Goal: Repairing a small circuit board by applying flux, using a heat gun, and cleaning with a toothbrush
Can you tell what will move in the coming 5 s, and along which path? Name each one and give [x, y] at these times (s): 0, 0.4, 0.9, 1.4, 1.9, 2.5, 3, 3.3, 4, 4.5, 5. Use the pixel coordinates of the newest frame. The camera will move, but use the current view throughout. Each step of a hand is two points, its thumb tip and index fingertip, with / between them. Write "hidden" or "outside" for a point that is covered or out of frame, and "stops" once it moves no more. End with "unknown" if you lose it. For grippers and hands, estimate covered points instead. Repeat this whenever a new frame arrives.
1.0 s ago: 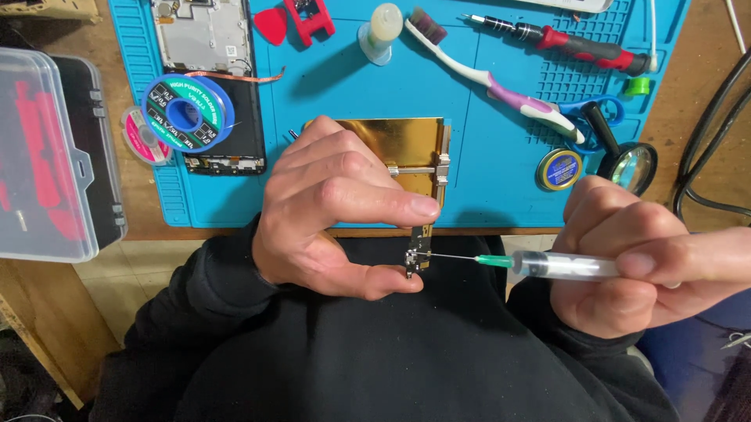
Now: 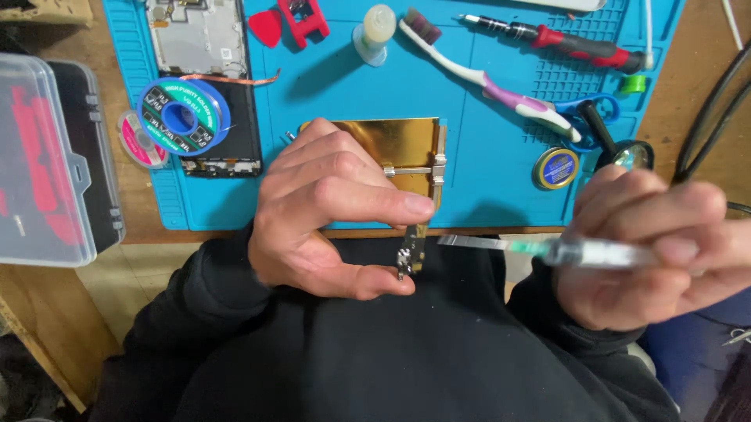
small black circuit board: [412, 251] [407, 203] [407, 217] [403, 220] [410, 228] [403, 241] [402, 246] [408, 240] [398, 242] [390, 244] [388, 245]
clear syringe with green needle hub: [598, 254] [521, 174] [503, 172] [503, 143] stops
purple and white toothbrush: [489, 83] [489, 83] [489, 83] [596, 139] [501, 250] [519, 227] [516, 230] [497, 248] [493, 256] [509, 222] [497, 254]
left hand: [417, 283]/[416, 205] [417, 244]/[396, 163] [413, 264]/[402, 177] [409, 266]/[400, 180] [413, 278]/[410, 193] [408, 285]/[408, 201] [407, 288]/[407, 203] [408, 287]/[408, 201] [404, 283]/[402, 206] [398, 290]/[394, 202] [396, 292]/[391, 203]
right hand: [664, 256]/[670, 255] [519, 175]/[547, 192] [508, 123]/[542, 118] [639, 168]/[646, 157] [532, 255]/[533, 224] [539, 250]/[538, 229] [542, 247]/[536, 225] [539, 240]/[533, 225] [524, 258]/[520, 222] [527, 246]/[517, 221] [522, 259]/[517, 229]

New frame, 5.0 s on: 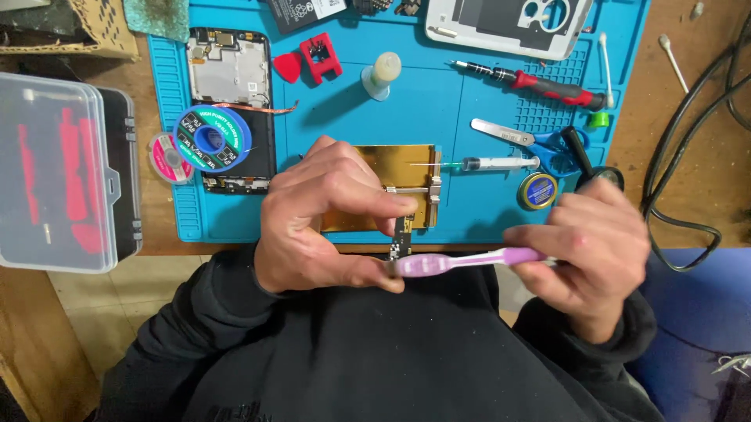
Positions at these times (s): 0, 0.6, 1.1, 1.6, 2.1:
purple and white toothbrush: [493, 257] [501, 268] [485, 270] [499, 253] [489, 241]

